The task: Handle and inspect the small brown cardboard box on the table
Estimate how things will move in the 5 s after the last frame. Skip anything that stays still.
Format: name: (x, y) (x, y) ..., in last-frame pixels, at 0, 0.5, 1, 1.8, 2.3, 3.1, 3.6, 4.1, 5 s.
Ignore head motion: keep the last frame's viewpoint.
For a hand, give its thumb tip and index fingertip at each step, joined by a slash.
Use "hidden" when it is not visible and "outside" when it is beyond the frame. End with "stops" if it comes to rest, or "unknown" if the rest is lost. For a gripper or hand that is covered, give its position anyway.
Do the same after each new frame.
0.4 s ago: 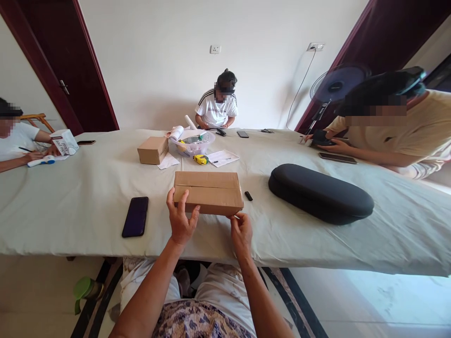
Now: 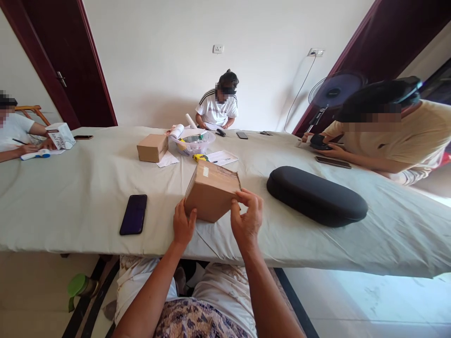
taped brown cardboard box: (211, 191) (206, 192) (205, 192) (204, 191) (202, 189) (208, 189) (205, 191) (189, 187) (196, 197)
left hand: (193, 209)/(185, 198) (190, 209)/(183, 202) (190, 212)/(183, 202) (189, 212)/(182, 202) (188, 213)/(183, 201) (202, 188)/(192, 172) (199, 186)/(196, 178) (176, 190)/(173, 181) (168, 208)/(171, 205)
right hand: (237, 200)/(237, 194) (212, 191)/(223, 189) (222, 188)/(223, 189) (223, 190)/(223, 188) (224, 188)/(222, 187) (219, 186)/(224, 186) (226, 192)/(224, 181) (216, 209)/(215, 201) (227, 203)/(221, 196)

